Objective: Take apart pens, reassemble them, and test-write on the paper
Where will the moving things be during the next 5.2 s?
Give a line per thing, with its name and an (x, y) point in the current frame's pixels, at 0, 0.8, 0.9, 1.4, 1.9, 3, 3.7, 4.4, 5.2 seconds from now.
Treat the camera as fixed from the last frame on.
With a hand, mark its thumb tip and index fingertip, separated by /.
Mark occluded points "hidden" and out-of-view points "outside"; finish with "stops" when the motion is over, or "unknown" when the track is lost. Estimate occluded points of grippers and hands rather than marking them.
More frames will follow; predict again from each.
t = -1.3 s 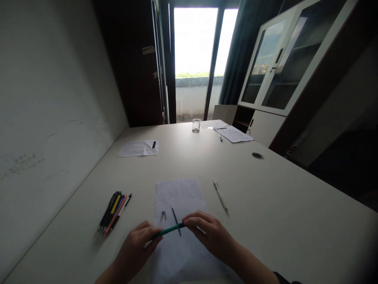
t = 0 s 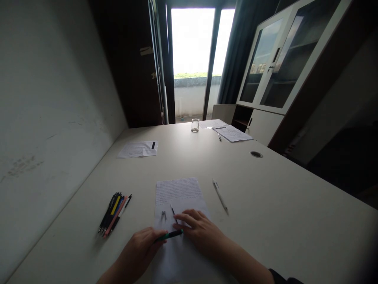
thin ink refill: (175, 218) (182, 220) (182, 221) (186, 222) (197, 212) (190, 214) (183, 226) hidden hidden
left hand: (162, 242)/(168, 237) (162, 242)/(169, 235) (162, 242)/(168, 235) (160, 241)/(167, 234) (159, 238)/(165, 231) (158, 238)/(166, 231) (159, 240)/(166, 232) (162, 242)/(169, 235) (159, 249)/(165, 242)
right hand: (184, 234)/(174, 227) (187, 228)/(186, 228) (187, 228)/(186, 228) (192, 221)/(189, 224) (200, 211)/(199, 212) (202, 208)/(200, 209) (187, 227)/(187, 226) (183, 230)/(184, 232) (180, 218)/(175, 218)

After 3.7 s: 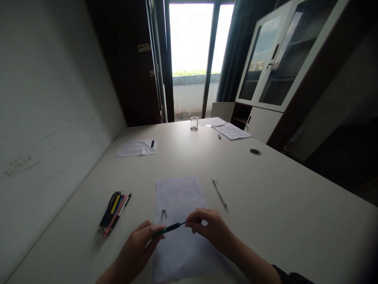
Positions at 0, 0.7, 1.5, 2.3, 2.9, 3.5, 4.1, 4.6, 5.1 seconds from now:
green pen barrel: (162, 232) (163, 234) (163, 240) (163, 240) (163, 239) (148, 223) (149, 224) (151, 225) (152, 226)
black rubber pen grip: (172, 227) (174, 230) (174, 236) (174, 237) (174, 236) (158, 217) (159, 218) (161, 220) (162, 222)
small pen spring: (165, 214) (165, 214) (165, 214) (167, 209) (169, 207) (175, 204) (171, 211) (169, 215) (168, 218)
left hand: (159, 238)/(166, 230) (162, 239)/(169, 233) (159, 247)/(166, 240) (160, 247)/(167, 242) (159, 246)/(166, 240) (146, 229)/(152, 224) (147, 229)/(154, 223) (148, 231)/(156, 223) (150, 232)/(156, 226)
right hand: (187, 224)/(187, 223) (183, 227)/(184, 229) (180, 215)/(175, 215) (170, 214)/(170, 211) (173, 205)/(173, 207) (180, 204)/(180, 205) (177, 211)/(176, 212) (175, 215)/(173, 216) (171, 219)/(170, 220)

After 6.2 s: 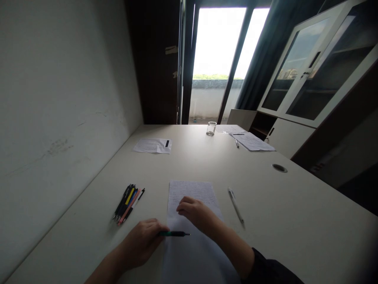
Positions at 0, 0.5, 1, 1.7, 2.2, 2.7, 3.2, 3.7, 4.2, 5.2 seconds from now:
black rubber pen grip: (178, 234) (176, 224) (177, 227) (179, 229) (179, 228) (181, 233) (180, 228) (181, 231) (180, 228) (179, 229)
small pen spring: (187, 234) (185, 223) (186, 225) hidden hidden hidden hidden hidden hidden hidden
silver pen tip cone: hidden (194, 221) (189, 225) (188, 227) hidden hidden hidden hidden hidden hidden
left hand: (164, 235)/(170, 235) (164, 231)/(169, 229) (166, 232)/(171, 230) (167, 234)/(173, 230) (168, 234)/(174, 229) (170, 237)/(178, 232) (168, 236)/(174, 230) stops
right hand: (179, 211)/(176, 213) (194, 222)/(192, 221) (189, 227)/(187, 225) (188, 229)/(187, 228) (186, 230)/(188, 228) (187, 228)/(191, 243) (185, 233)/(187, 229) (188, 227)/(190, 239) (187, 228)/(188, 230) (186, 229)/(188, 232)

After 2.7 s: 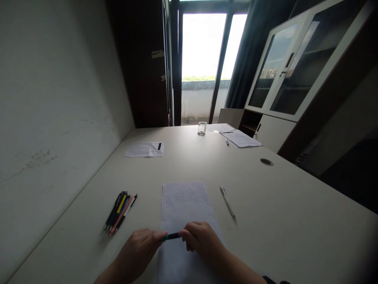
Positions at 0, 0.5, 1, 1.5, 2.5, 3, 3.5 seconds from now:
right hand: (180, 230)/(184, 245) (177, 236)/(180, 232) (181, 229)/(184, 241) (180, 230)/(181, 232) (179, 232)/(181, 234) (179, 231)/(181, 234) (182, 230)/(182, 238)

